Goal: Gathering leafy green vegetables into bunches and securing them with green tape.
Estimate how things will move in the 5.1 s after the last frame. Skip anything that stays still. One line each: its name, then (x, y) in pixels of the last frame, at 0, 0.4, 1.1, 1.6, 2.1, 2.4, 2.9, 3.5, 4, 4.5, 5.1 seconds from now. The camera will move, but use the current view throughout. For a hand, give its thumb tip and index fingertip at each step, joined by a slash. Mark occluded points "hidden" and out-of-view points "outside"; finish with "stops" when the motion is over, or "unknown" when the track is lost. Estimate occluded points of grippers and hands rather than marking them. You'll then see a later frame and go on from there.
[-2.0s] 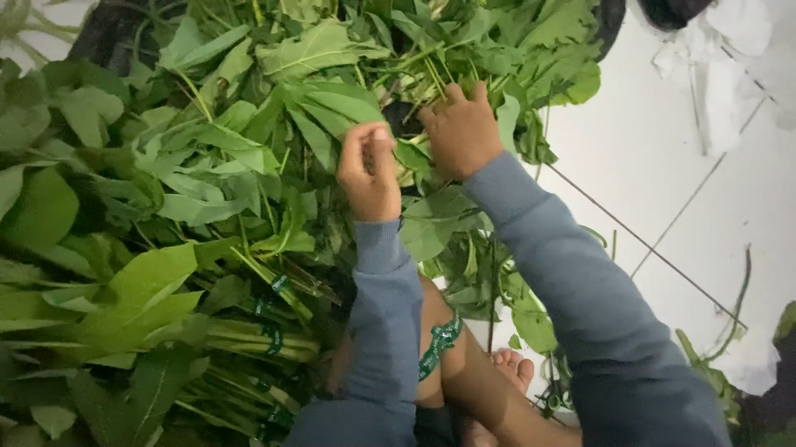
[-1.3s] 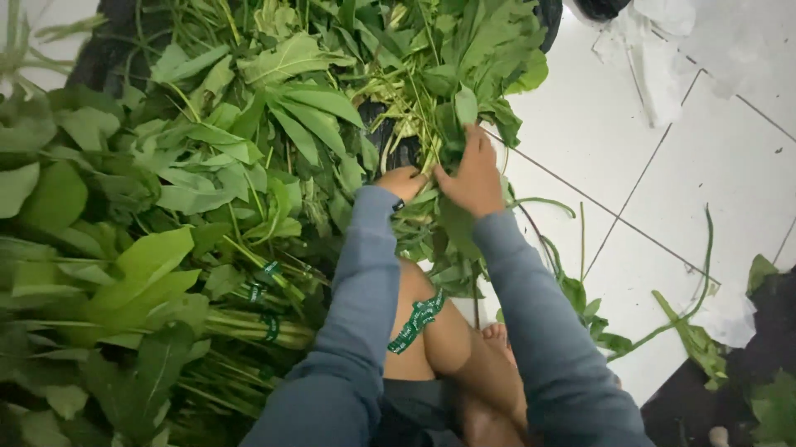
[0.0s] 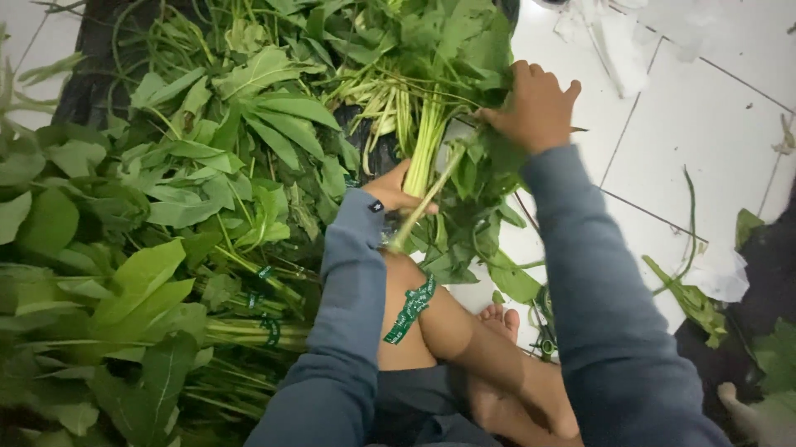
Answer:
bunch of pale-stemmed leafy greens: (430, 109) (433, 101) (474, 266) (584, 371) (691, 376) (619, 338) (609, 356) (603, 369) (582, 242) (556, 198) (511, 204)
roll of green printed tape: hidden hidden hidden hidden hidden hidden hidden (562, 313) (562, 313) (562, 313) (544, 316)
large sprig of dark lobed leaves: (485, 155) (463, 253) stops
small sprig of dark lobed leaves: (488, 50) (528, 79) stops
left hand: (427, 211)/(428, 170) (448, 186)/(433, 165) (391, 194)/(413, 218) (339, 165)/(363, 179) (512, 362)/(507, 365) (565, 400)/(575, 394) outside/(564, 400) outside (559, 363)/(538, 329) (528, 288)/(516, 266) (490, 276)/(473, 257)
right hand: (483, 115)/(515, 69) (443, 213)/(447, 186) (519, 347)/(499, 296) outside/(603, 436) outside/(648, 439) outside/(613, 443) outside outside (595, 399)/(593, 383) (543, 359)/(553, 329) (548, 339)/(548, 325)

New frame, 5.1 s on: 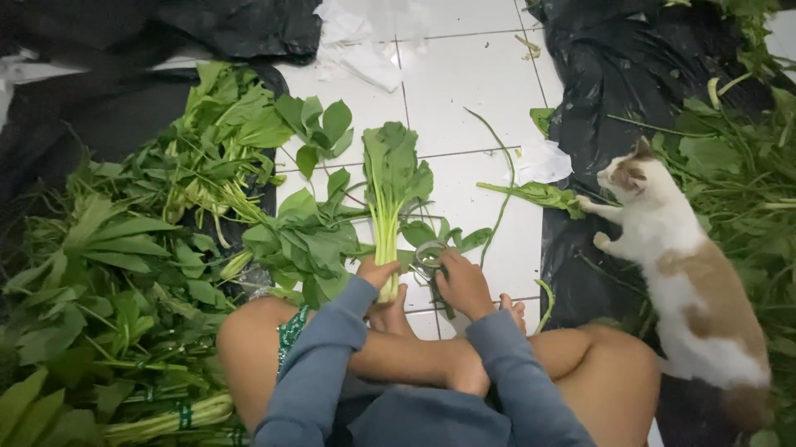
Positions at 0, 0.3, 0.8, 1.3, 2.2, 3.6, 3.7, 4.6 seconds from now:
roll of green printed tape: (430, 258) (443, 250) (455, 273) (454, 273) (448, 277) (450, 274) (451, 272) (456, 284)
left hand: (402, 263)/(391, 260) (406, 267)/(395, 266) (404, 261)/(387, 257) (403, 258)/(370, 242) (445, 267)/(437, 268) (447, 270)/(433, 275) (444, 270)/(437, 280) (439, 274)/(447, 266)
right hand: (438, 271)/(438, 263) (450, 260)/(450, 254) (476, 281)/(469, 282) (468, 270)/(465, 286) (455, 268)/(459, 267) (465, 269)/(466, 263) (465, 269)/(464, 262) (472, 272)/(474, 277)

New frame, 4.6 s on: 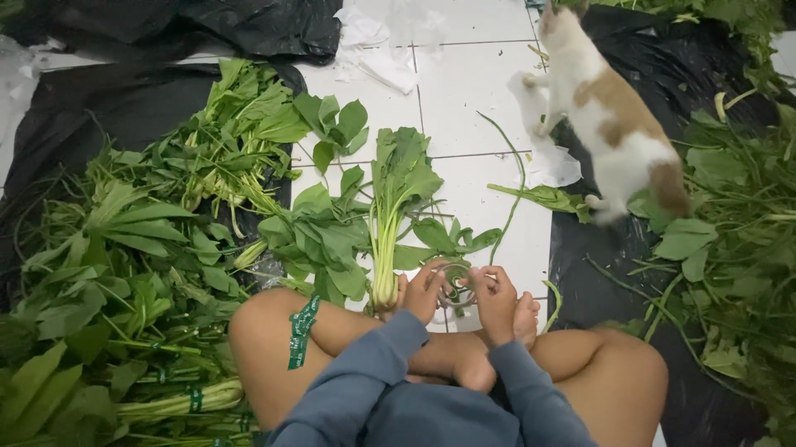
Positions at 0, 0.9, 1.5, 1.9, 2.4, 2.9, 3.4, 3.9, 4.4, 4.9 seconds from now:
left hand: (440, 272)/(449, 265) (439, 271)/(443, 273) (438, 263)/(437, 265) (454, 274)/(444, 269) (453, 271)/(439, 277) (449, 270)/(442, 275) (445, 273)/(437, 273) (435, 278)/(432, 278) (435, 278)/(437, 278) (446, 273)/(454, 268)
right hand: (473, 270)/(475, 276) (466, 270)/(459, 274) (454, 272)/(454, 260) (472, 264)/(460, 260) (477, 262)/(465, 260) (487, 257)/(465, 259) (468, 258)/(461, 257) (461, 262)/(463, 257) (468, 258)/(463, 259) (486, 259)/(453, 294)

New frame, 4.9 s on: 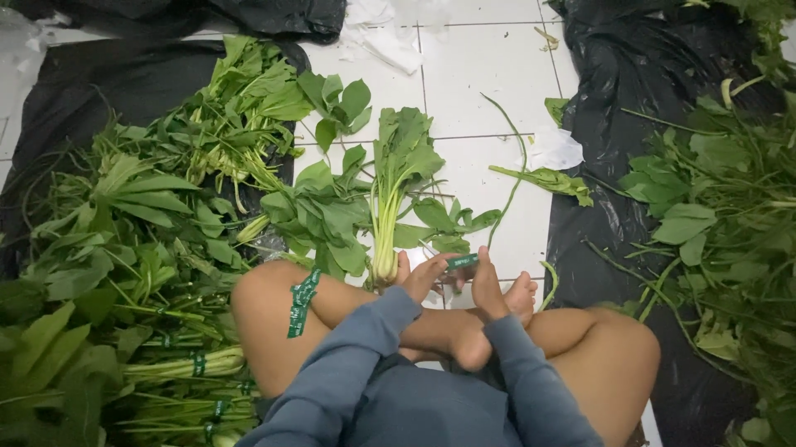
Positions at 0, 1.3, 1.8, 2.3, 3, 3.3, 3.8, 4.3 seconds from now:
bunch of pale-stemmed leafy greens: (392, 190) (392, 190) (392, 190) (394, 189) (411, 196) (403, 189) (408, 199) (409, 196)
roll of green printed tape: (460, 262) (437, 255) (452, 253) (447, 259) stops
left hand: (449, 260)/(458, 255) (455, 249)/(429, 250) (441, 244)/(419, 233) (403, 254)/(380, 256) (417, 260)/(394, 254) (409, 254)/(386, 252) (418, 293)/(388, 265) (414, 264)/(388, 254)
right hand: (491, 247)/(456, 281) (456, 250)/(460, 243) (479, 244)/(464, 241) (470, 245)/(461, 244) (473, 245)/(460, 244) (474, 246)/(460, 245) (470, 248)/(459, 248) (467, 246)/(459, 245)

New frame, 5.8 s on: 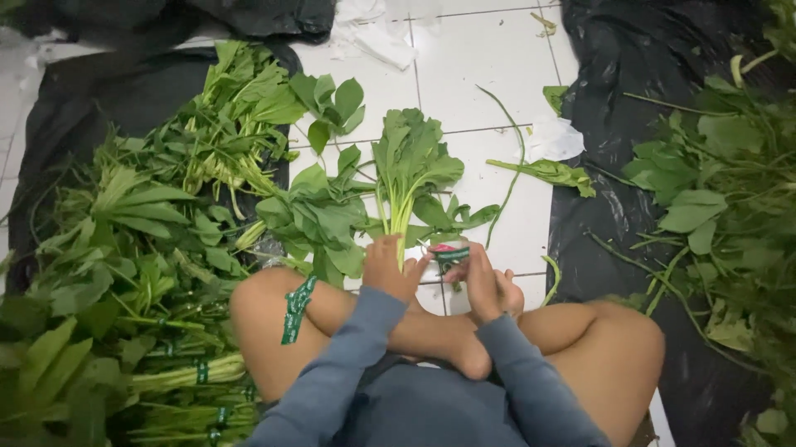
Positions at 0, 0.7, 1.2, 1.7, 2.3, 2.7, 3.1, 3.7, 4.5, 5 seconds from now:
roll of green printed tape: (449, 252) (451, 267) (455, 264) (471, 275) (455, 271) (452, 273) (451, 271) (442, 271) (453, 280) (457, 289)
left hand: (430, 260)/(399, 238) (448, 265)/(443, 263) (449, 265)/(442, 261) (456, 271)/(452, 276) (453, 266)/(449, 255) (464, 288)/(444, 254) (467, 284)/(443, 252) (462, 283)/(428, 256) (436, 264)/(452, 293) (444, 265)/(456, 272)
right hand: (477, 245)/(458, 244) (471, 253)/(467, 248) (479, 253)/(468, 245) (497, 253)/(478, 247) (485, 255)/(457, 268) (468, 278)/(474, 266) (473, 273)/(479, 261) (468, 269)/(466, 269) (457, 273)/(461, 258) (464, 274)/(467, 271)

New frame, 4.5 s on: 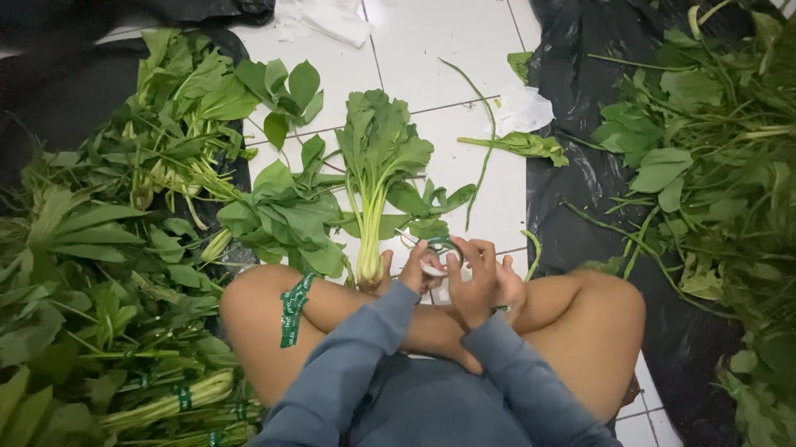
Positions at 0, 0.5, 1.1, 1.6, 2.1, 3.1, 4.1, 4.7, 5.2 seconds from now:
roll of green printed tape: (442, 256) (446, 265) (438, 272) (450, 277) (450, 274) (445, 270) (442, 263) (446, 252) (451, 258)
left hand: (422, 240)/(441, 268) (430, 241)/(442, 246) (426, 251)/(437, 247) (443, 259)/(452, 251) (440, 250)/(442, 253) (435, 243)/(437, 248) (434, 245)/(429, 242) (443, 247)/(437, 246) (451, 250)/(444, 240)
right hand: (447, 250)/(449, 234) (454, 250)/(456, 246) (460, 243)/(452, 255) (498, 235)/(465, 256) (492, 233)/(458, 253) (459, 241)/(448, 247) (458, 240)/(445, 245) (460, 240)/(450, 241) (461, 239)/(457, 234)

